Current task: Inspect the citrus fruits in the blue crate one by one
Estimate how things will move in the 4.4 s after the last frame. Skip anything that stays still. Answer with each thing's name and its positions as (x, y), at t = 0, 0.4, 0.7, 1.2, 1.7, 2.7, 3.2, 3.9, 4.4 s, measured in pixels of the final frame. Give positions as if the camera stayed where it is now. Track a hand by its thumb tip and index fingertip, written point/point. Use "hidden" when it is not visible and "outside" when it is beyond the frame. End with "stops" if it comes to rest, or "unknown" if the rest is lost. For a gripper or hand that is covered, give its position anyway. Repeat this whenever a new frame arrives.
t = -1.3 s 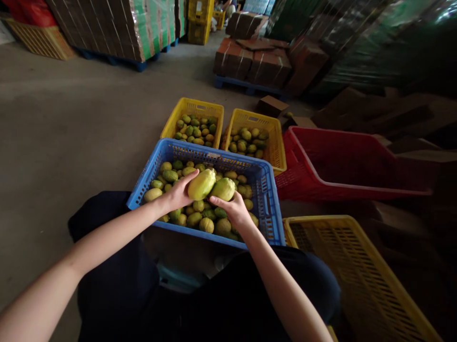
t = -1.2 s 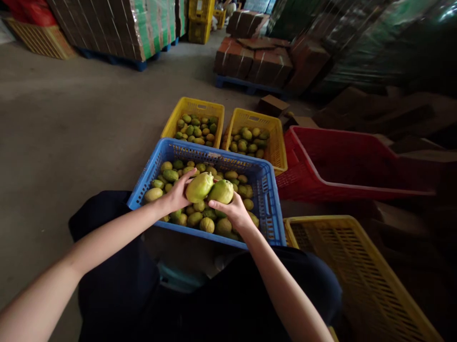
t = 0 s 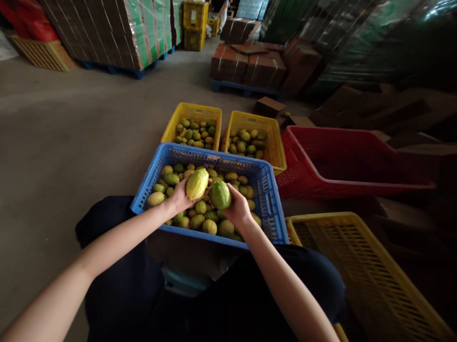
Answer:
yellow lemon: (197, 183) (193, 185) (192, 183) (196, 195) (200, 206) (215, 210) (215, 201) (212, 198) (227, 183)
green lemon: (221, 195) (227, 203) (226, 195) (213, 192) (208, 195) (195, 203) (194, 194) (196, 193) (208, 176)
right hand: (224, 182)/(221, 185) (227, 183)/(220, 191) (231, 179)/(220, 186) (188, 208)/(202, 185) (187, 212)/(201, 189) (199, 212)/(208, 197) (199, 205)/(210, 191) (216, 189)/(207, 194) (216, 193)/(229, 174)

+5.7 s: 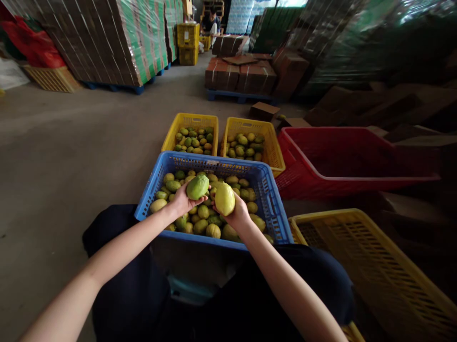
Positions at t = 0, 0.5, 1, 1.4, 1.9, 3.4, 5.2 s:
yellow lemon: (224, 199) (223, 204) (224, 204) (221, 201) (228, 185) (238, 192) hidden
green lemon: (198, 186) (196, 189) (198, 192) (203, 190) (207, 184) (203, 226) hidden
left hand: (193, 180)/(206, 180) (192, 181)/(204, 182) (195, 183)/(209, 184) (199, 180)/(208, 184) (213, 196)/(209, 176) (211, 214)/(210, 227) (178, 217)/(178, 210)
right hand: (227, 188)/(222, 189) (224, 192)/(216, 191) (224, 191)/(220, 191) (221, 188)/(217, 191) (220, 192)/(230, 178) (244, 177)/(233, 178) (226, 190)/(224, 191)

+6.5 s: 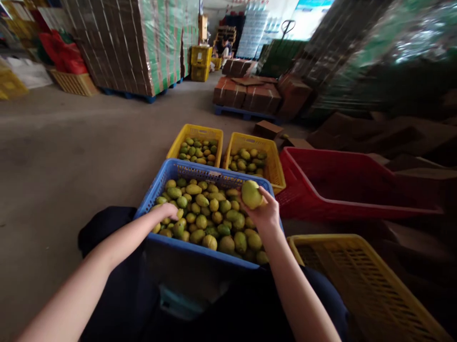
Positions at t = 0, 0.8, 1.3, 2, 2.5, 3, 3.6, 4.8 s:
large yellow-green lemon: (251, 194) (251, 197) (247, 198) (226, 207) (223, 206) (220, 211) (214, 213) (216, 209)
light green lemon: hidden hidden hidden (194, 193) (203, 200) (207, 200) (196, 213) (190, 199)
left hand: (179, 222)/(181, 216) (174, 209)/(180, 200) (186, 205)/(188, 204) (195, 190)/(203, 185) (207, 211)/(207, 191) (210, 214)/(216, 193) (200, 190)/(207, 194) (186, 188)/(193, 187)
right hand: (256, 188)/(255, 184) (256, 186)/(256, 185) (249, 184)/(247, 184) (228, 195)/(224, 191) (229, 200)/(221, 191) (217, 202)/(213, 197) (199, 222)/(207, 197) (204, 214)/(211, 197)

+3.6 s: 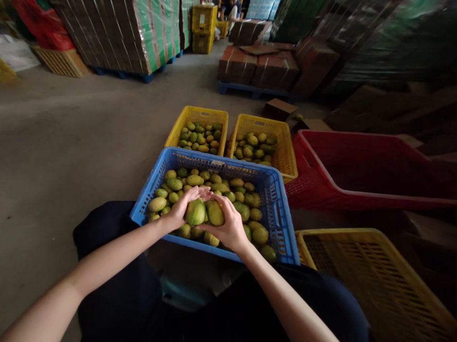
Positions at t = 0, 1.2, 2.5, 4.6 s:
large yellow-green lemon: (215, 213) (217, 210) (224, 202) (230, 200)
light green lemon: (195, 212) (189, 195) (206, 191) (203, 193)
left hand: (199, 186)/(208, 190) (184, 183)/(192, 182) (213, 205)/(212, 181) (210, 199)/(208, 189)
right hand: (198, 222)/(207, 194) (204, 215)/(212, 195) (228, 192)/(217, 200) (222, 200)/(227, 214)

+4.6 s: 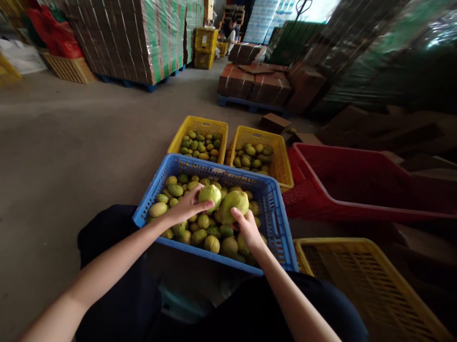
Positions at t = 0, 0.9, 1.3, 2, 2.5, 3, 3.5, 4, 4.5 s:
large yellow-green lemon: (234, 205) (232, 210) (230, 217) (229, 211) (235, 211) (232, 216) (231, 216) (239, 210) (232, 218)
light green lemon: (209, 198) (214, 198) (212, 201) (211, 200) (214, 204) (213, 205) (195, 205) (197, 197) (202, 199)
left hand: (217, 203)/(213, 195) (209, 196)/(212, 191) (213, 198)/(215, 197) (218, 211)/(213, 194) (217, 219)/(218, 195) (206, 200)/(212, 200) (192, 191)/(200, 190) (193, 187)/(203, 188) (199, 188)/(208, 194)
right hand: (228, 206)/(230, 220) (235, 204)/(233, 199) (233, 206)/(232, 203) (220, 208)/(226, 202) (217, 219)/(230, 201) (232, 199)/(229, 203) (233, 203)/(229, 205) (242, 198)/(235, 200) (235, 205)/(230, 208)

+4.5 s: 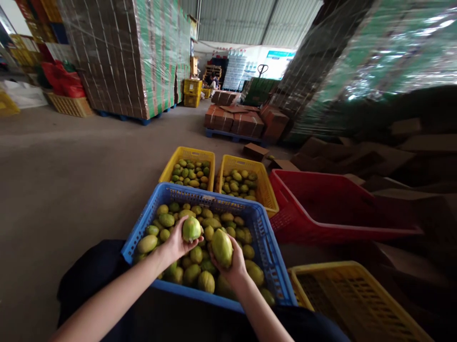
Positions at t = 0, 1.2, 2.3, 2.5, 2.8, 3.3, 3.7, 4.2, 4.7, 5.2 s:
large yellow-green lemon: (222, 248) (218, 249) (218, 239) (219, 240) (223, 237) (222, 232) (222, 231) (216, 239) (212, 245) (213, 245)
light green lemon: (191, 229) (186, 233) (184, 224) (186, 222) (189, 220) (202, 227) (202, 219) (196, 236) (192, 239) (188, 232)
left hand: (188, 218)/(198, 223) (183, 215)/(191, 219) (179, 217)/(190, 216) (181, 217)/(193, 219) (187, 208)/(194, 219) (207, 244)/(205, 217) (198, 220)/(195, 212) (194, 218)/(201, 219) (191, 222)/(195, 227) (185, 217)/(190, 218)
right hand: (224, 234)/(219, 237) (223, 232)/(214, 236) (221, 232)/(215, 231) (222, 231)/(214, 233) (228, 228)/(220, 233) (211, 241)/(224, 224) (221, 243)/(228, 222) (210, 242)/(214, 227) (208, 241)/(211, 233) (218, 232)/(213, 233)

